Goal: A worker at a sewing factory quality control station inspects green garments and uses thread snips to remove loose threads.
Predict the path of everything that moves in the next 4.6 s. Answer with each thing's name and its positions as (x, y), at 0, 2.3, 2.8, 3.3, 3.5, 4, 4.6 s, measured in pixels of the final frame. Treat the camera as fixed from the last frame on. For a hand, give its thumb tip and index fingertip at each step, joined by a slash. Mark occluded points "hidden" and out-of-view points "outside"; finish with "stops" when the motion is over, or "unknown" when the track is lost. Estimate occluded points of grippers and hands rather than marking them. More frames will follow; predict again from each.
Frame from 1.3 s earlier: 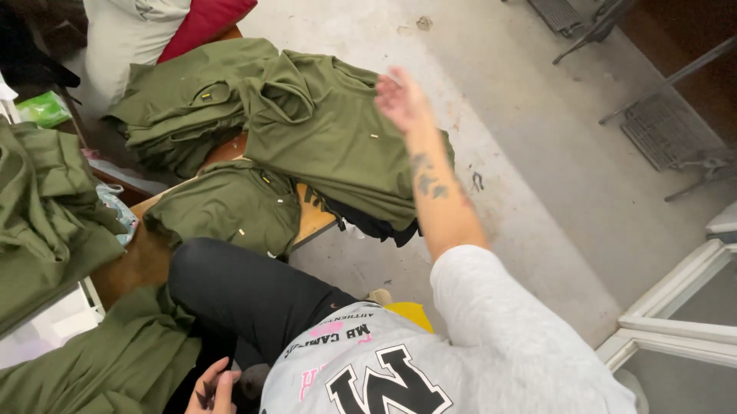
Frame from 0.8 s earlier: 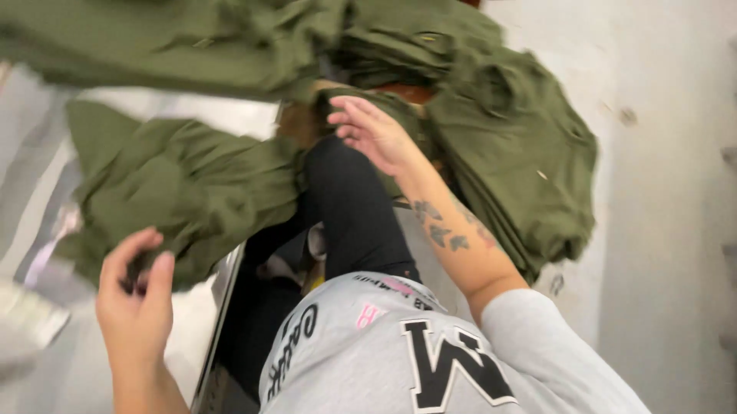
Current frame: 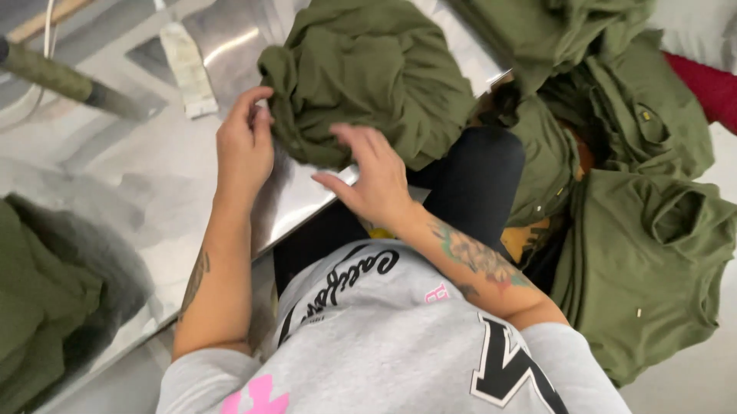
olive green shirt: (366, 80) (346, 81) (366, 74) (365, 72) (366, 73) (365, 72) (363, 84)
pink-handled thread snips: hidden hidden hidden (310, 112) (285, 128) (280, 110) (302, 128)
right hand: (317, 174)/(333, 132) (305, 133)/(299, 125) (325, 105)/(319, 97) (333, 109)/(322, 107) (334, 111)/(321, 108) (332, 106)/(327, 110) (335, 109)/(335, 116)

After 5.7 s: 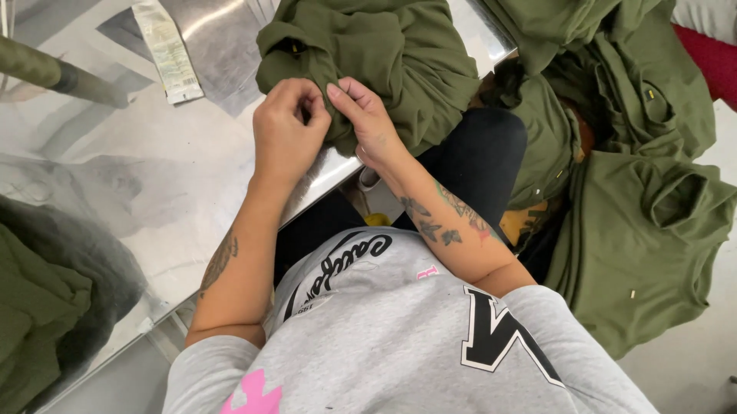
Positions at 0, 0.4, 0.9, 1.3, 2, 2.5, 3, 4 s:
olive green shirt: (368, 63) (370, 60) (364, 49) (363, 52) (366, 55) stops
pink-handled thread snips: (304, 112) (302, 106) (314, 103) (313, 103) (315, 103) (315, 102) (304, 96) (258, 103)
left hand: (314, 105)/(317, 104) (315, 111)/(313, 90) (317, 110)/(314, 96) (315, 108)/(316, 98) (316, 107)/(319, 98) (315, 104)/(319, 95) (310, 98)/(311, 86) (293, 99)/(294, 95)
right hand: (330, 88)/(341, 107) (338, 84)/(340, 101) (337, 89)/(327, 94) (338, 88)/(332, 98) (338, 89)/(331, 100) stops

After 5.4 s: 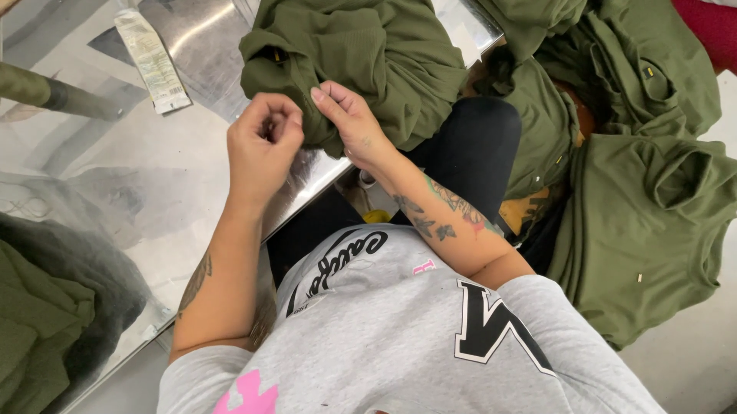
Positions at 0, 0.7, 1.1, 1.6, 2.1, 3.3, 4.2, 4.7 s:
pink-handled thread snips: (272, 129) (298, 111) (296, 108) (301, 108) (297, 107) (279, 120) (296, 112) (300, 112)
left hand: (295, 117)/(297, 116) (301, 114)/(298, 99) (299, 111)/(300, 99) (302, 111)/(301, 100) (300, 111)/(299, 98) (293, 118)/(290, 101) (302, 115)/(299, 103) (301, 115)/(301, 109)

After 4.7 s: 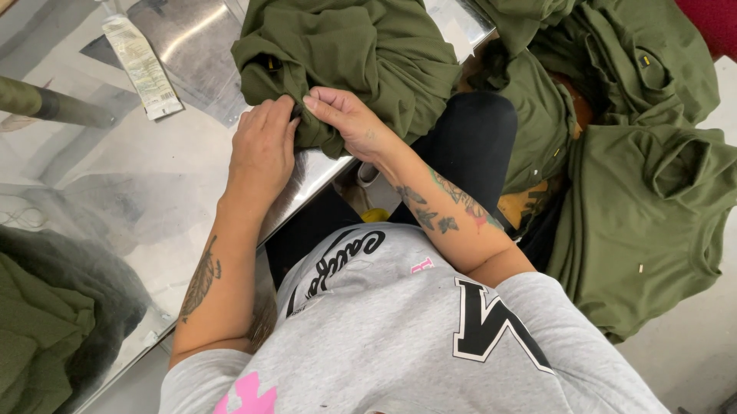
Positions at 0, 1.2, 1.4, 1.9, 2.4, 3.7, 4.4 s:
olive green shirt: (346, 60) (346, 58) (346, 58) (357, 53) (377, 105) (337, 59) (326, 32)
pink-handled thread snips: (293, 114) (289, 108) (267, 116) (202, 22) (213, 62) (217, 81) (238, 116)
left hand: (294, 116)/(294, 110) (292, 110)/(294, 98) (282, 104)/(275, 78) (235, 30)/outside (247, 15)/(225, 68) (233, 21)/(222, 34) (257, 81)/(248, 76)
right hand: (308, 98)/(312, 115) (309, 96)/(312, 113) (308, 100)/(294, 106) outside/(392, 27) unknown

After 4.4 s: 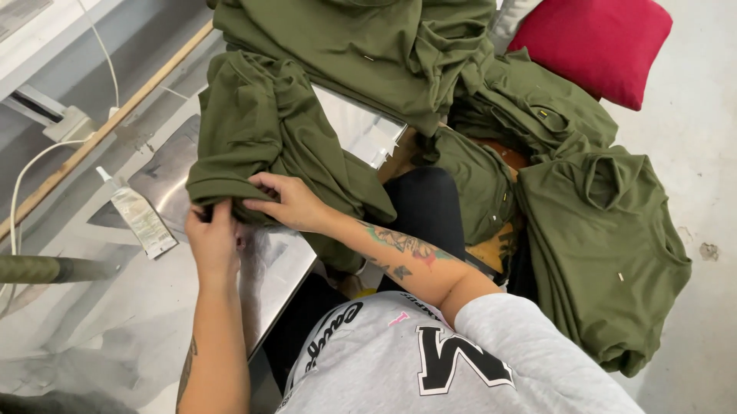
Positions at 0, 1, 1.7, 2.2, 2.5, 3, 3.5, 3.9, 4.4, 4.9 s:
pink-handled thread snips: (217, 223) (207, 245) (206, 245) (246, 251) (248, 249) (227, 237) (242, 233) (233, 234) (219, 235) (208, 242)
left hand: (228, 193)/(220, 191) (212, 216)/(212, 217) (220, 216)/(218, 216) (210, 211)/(227, 214) (218, 213)/(229, 214) (238, 216)/(209, 201) (256, 209)/(253, 207) (246, 212)/(251, 217) (233, 213)/(224, 210) (216, 236)/(211, 217)
right hand: (248, 200)/(247, 188) (276, 171)/(263, 163) (285, 177)/(274, 173) (293, 160)/(270, 165) (273, 186)/(266, 162) (267, 192)/(267, 162) (261, 209)/(265, 166) (259, 215)/(263, 163) stops

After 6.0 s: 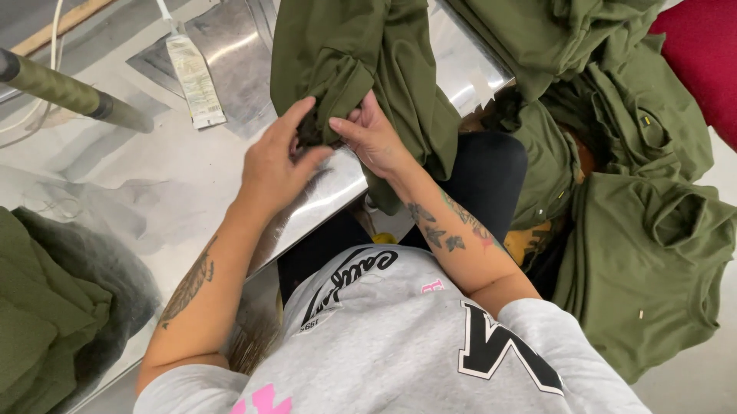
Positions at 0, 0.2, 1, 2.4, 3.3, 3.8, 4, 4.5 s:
olive green shirt: (357, 75) (359, 70) (320, 66) (334, 52) (330, 64) (327, 65) (316, 66) (325, 75)
pink-handled thread snips: (297, 147) (290, 144) (253, 126) (237, 68) (288, 110) (315, 126) (310, 126) (301, 128)
left hand: (320, 140)/(314, 112) (261, 109)/(261, 115) (271, 112)/(268, 108) (277, 67)/(253, 38) (316, 98)/(321, 93) (345, 102)/(352, 85) (356, 115)/(345, 81) (328, 118)/(335, 112)
right hand: (330, 121)/(344, 72) (339, 118)/(344, 72) (328, 65)/(320, 35) (374, 122)/(378, 42) (391, 111)/(389, 105) (383, 83)/(373, 71) (362, 96)/(359, 82) (353, 122)/(364, 125)

